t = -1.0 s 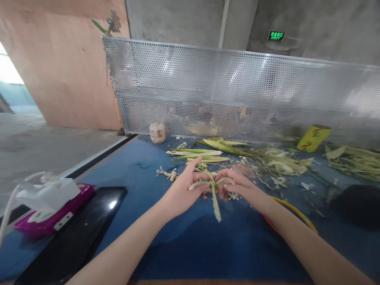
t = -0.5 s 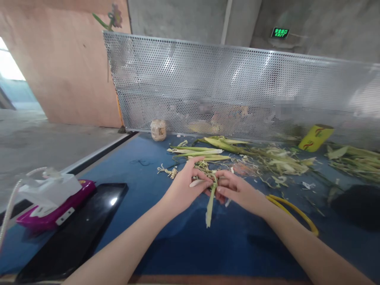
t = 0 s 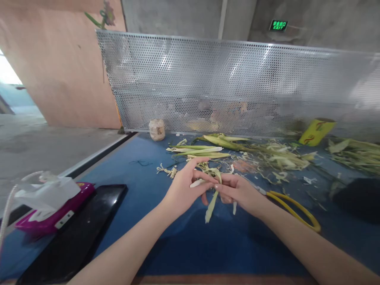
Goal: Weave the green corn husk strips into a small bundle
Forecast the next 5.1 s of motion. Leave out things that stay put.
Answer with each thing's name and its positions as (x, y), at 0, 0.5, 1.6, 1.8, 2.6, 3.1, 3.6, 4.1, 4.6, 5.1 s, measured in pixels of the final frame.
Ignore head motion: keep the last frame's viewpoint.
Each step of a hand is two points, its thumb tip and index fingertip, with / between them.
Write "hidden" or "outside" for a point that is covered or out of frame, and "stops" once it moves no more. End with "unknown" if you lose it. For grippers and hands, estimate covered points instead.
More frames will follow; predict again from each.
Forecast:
woven green corn husk strips: (217, 186) (218, 184) (221, 182) (221, 179) (222, 183) (222, 185) (221, 181) (217, 183) stops
left hand: (215, 181)/(211, 160) (213, 179)/(203, 163) (224, 190)/(213, 172) (218, 185)/(201, 159) (224, 192)/(202, 154) (222, 197)/(209, 161) (218, 184)/(203, 157) (213, 182)/(204, 157) (216, 186)/(210, 159) (219, 191)/(210, 159)
right hand: (214, 186)/(214, 190) (216, 185)/(216, 193) (221, 174)/(222, 179) (223, 169)/(220, 177) (219, 181)/(228, 187) (219, 180)/(227, 188) (229, 165)/(223, 174) (212, 185)/(209, 186) (213, 184)/(214, 190) (217, 178)/(210, 172)

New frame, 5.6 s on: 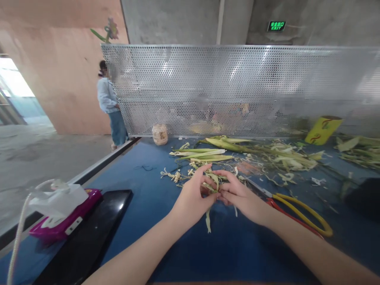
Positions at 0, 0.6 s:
left hand: (218, 196)/(214, 167) (218, 188)/(200, 152)

